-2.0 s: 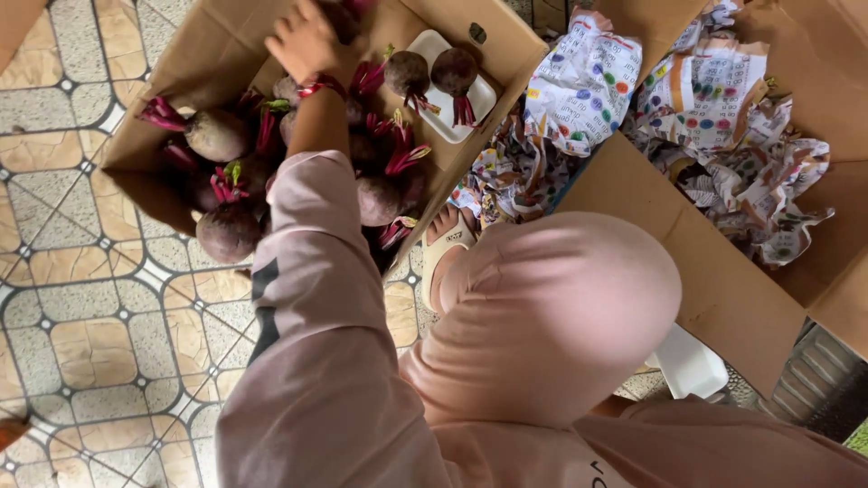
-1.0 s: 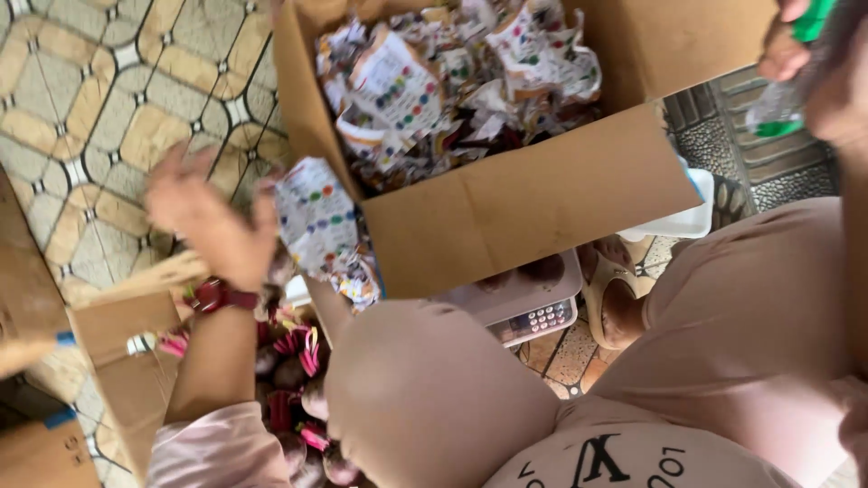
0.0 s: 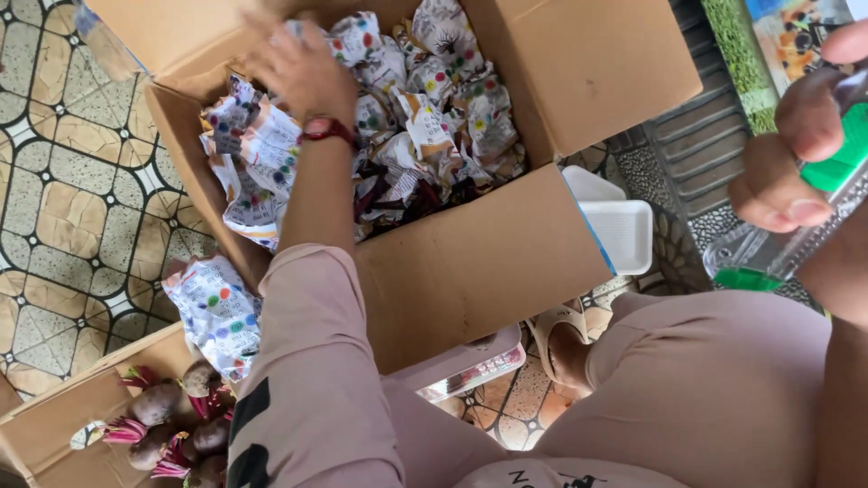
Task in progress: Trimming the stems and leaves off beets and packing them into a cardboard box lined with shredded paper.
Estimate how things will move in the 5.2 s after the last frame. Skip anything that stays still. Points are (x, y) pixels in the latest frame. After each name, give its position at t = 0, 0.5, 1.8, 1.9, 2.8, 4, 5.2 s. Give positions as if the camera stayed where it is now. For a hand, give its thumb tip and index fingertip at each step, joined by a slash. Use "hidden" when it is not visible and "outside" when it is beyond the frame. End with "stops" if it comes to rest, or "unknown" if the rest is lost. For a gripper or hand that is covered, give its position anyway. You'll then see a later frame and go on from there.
clear and green utility knife: (800, 203) (799, 165) (791, 104) (785, 96) (708, 245) (392, 257) (428, 261)
dotted wrapping paper with orange stripe: (269, 152) (269, 152) (269, 152) (269, 152) (379, 116) (282, 160) (352, 186)
crumpled dotted paper: (339, 41) (316, 31) (316, 31) (316, 31) hidden hidden hidden
left hand: (311, 73)/(306, 29) (507, 98)/(502, 84) (475, 109)/(498, 94) (474, 106)/(494, 95) (388, 155)/(422, 139) (243, 325)/(284, 238) (252, 338)/(296, 240)
right hand: (839, 108)/(813, 155) (865, 67)/(807, 34) outside/(756, 36) outside/(746, 39) outside/(690, 137) (351, 301)/(356, 228) (389, 267)/(363, 253)

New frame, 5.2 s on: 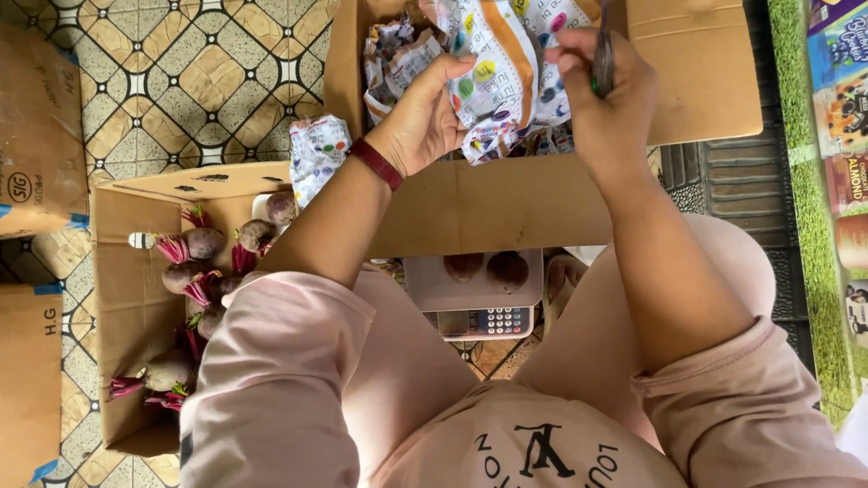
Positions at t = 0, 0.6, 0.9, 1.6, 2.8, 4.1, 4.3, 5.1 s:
clear and green utility knife: (602, 57) (555, 110) (590, 94) (567, 87) (560, 79) (541, 86) (541, 86) (531, 95)
large beet with long pink stems: hidden hidden (563, 40) (512, 50) (472, 56) (477, 63) stops
dotted wrapping paper with orange stripe: (509, 68) (496, 71) (461, 58) hidden hidden hidden hidden hidden
left hand: (468, 66)/(482, 58) (458, 52)/(487, 67) (400, 35)/(416, 54) (510, 81)/(516, 50) (499, 101)/(464, 14) (505, 108)/(462, 32) (508, 114)/(450, 25) (501, 123)/(455, 34)
right hand: (573, 57)/(562, 40) (517, 78)/(528, 96) (586, 40)/(585, 79) (528, 95)/(536, 82) (550, 83)/(556, 79) (538, 78)/(538, 104) (537, 78)/(537, 103) (536, 79)/(528, 112)

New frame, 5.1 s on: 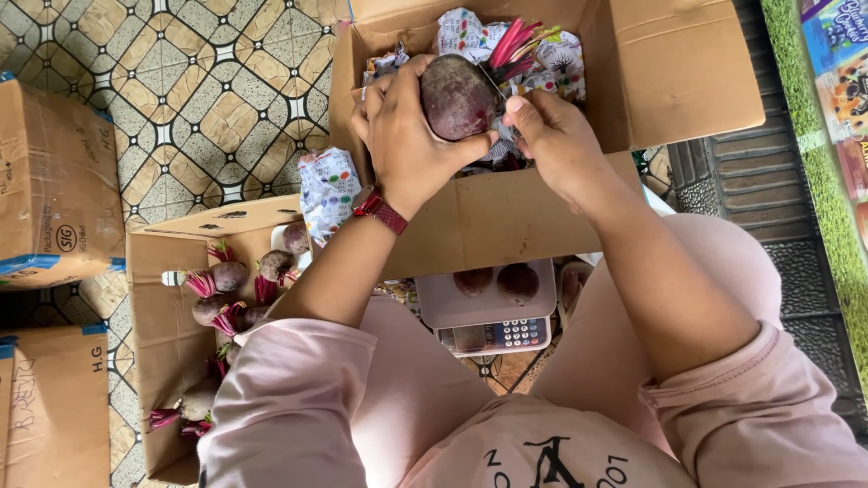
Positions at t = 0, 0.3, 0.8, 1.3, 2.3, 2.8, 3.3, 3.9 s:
clear and green utility knife: (513, 114) (522, 111) (527, 78) (534, 116) (562, 100) (572, 82) (583, 76) (555, 89)
large beet with long pink stems: (458, 96) (466, 97) (445, 89) (465, 94) (482, 92) (453, 79) (443, 75) (479, 89)
left hand: (486, 143)/(434, 67) (493, 138)/(436, 69) (485, 122)/(413, 72) (473, 89)/(453, 81) (467, 97)/(473, 68) (488, 120)/(434, 46) (482, 115)/(412, 42) (473, 84)/(460, 60)
right hand: (515, 100)/(513, 130) (515, 104)/(536, 113) (533, 79)/(538, 104) (494, 102)/(504, 106) (536, 75)/(539, 103) (579, 57)/(554, 62) (569, 69)/(567, 49) (523, 103)/(538, 78)

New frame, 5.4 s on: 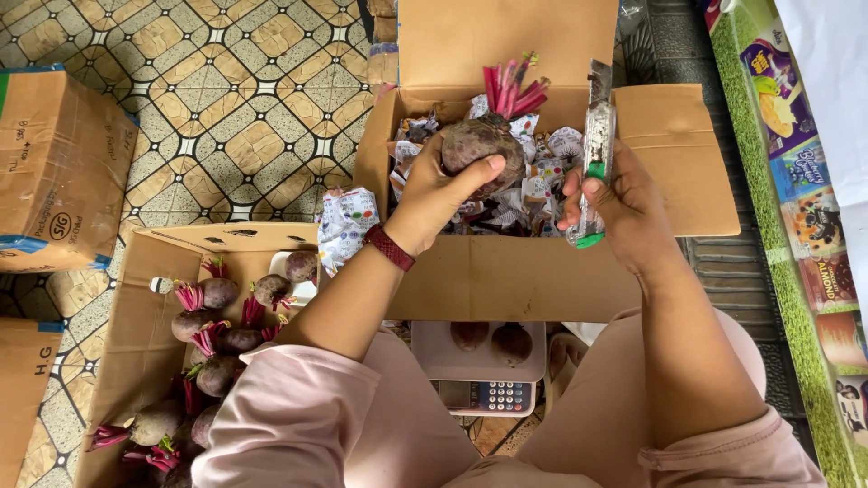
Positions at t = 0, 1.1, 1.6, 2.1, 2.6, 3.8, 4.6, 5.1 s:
clear and green utility knife: (595, 153) (559, 186) (557, 184) (553, 181) (551, 182) (546, 187) (544, 182) (537, 184)
large beet with long pink stems: (481, 156) (487, 156) (488, 156) (493, 158) (492, 161) (495, 169) stops
left hand: (504, 162)/(476, 133) (508, 193)/(475, 118) (512, 195)/(476, 117) (521, 189)/(472, 119) (518, 194)/(473, 125) (520, 197)/(476, 142) (520, 201)/(472, 158) (522, 193)/(477, 161)
right hand: (583, 182)/(582, 140) (559, 192)/(554, 175) (557, 187)/(550, 173) (553, 186)/(547, 176) stops

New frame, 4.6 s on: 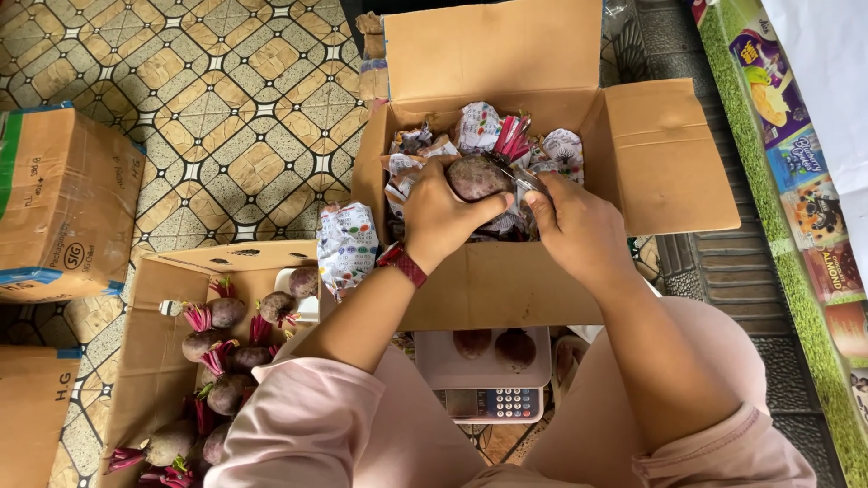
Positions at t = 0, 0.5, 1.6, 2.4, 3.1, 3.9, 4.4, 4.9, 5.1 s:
clear and green utility knife: (532, 184) (526, 187) (541, 182) (542, 181) (544, 185) (544, 187) (600, 151) (570, 150) (574, 143)
large beet with long pink stems: (479, 179) (476, 179) (469, 181) (482, 188) (475, 197) (472, 198) (462, 181) (454, 181) (429, 168)
left hand: (508, 205)/(459, 165) (507, 197)/(464, 167) (437, 143)/(476, 166) (449, 150)/(494, 179) (446, 149)/(500, 193) (437, 159)/(509, 197) (464, 177)/(465, 153) (465, 161)/(445, 160) (425, 135)/(424, 158)
right hand: (534, 193)/(535, 182) (536, 191)/(539, 181) (542, 189)/(529, 182) (543, 184)/(532, 178) (542, 188)/(530, 178) (537, 193)/(541, 170) (608, 150)/(574, 151) (582, 160)/(560, 156) (584, 162)/(572, 152)

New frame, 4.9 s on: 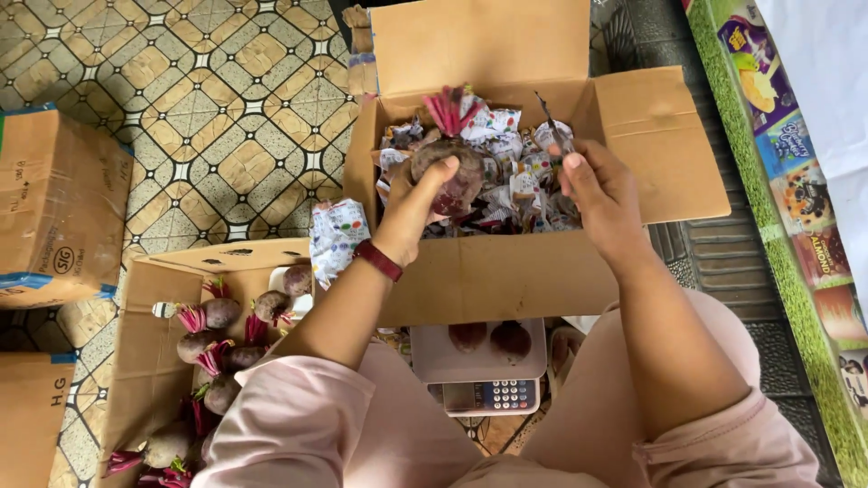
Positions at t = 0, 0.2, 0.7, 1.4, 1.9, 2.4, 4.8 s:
clear and green utility knife: (562, 142) (566, 136) (543, 175) (541, 184) (446, 244) (409, 20) hidden
large beet with long pink stems: (446, 176) (420, 164) (400, 174) (395, 173) (391, 167) (367, 170) (201, 318)
left hand: (456, 156)/(436, 156) (415, 131)/(415, 154) (376, 139)/(398, 174) (368, 138)/(396, 175) (365, 137)/(397, 168) (333, 137)/(379, 160) (219, 310)/(167, 340)
right hand: (574, 153)/(551, 149) (575, 155)/(563, 145) (531, 188)/(544, 152) (527, 195)/(542, 160) (439, 255)/(435, 215) (412, 64)/(419, 25) unknown

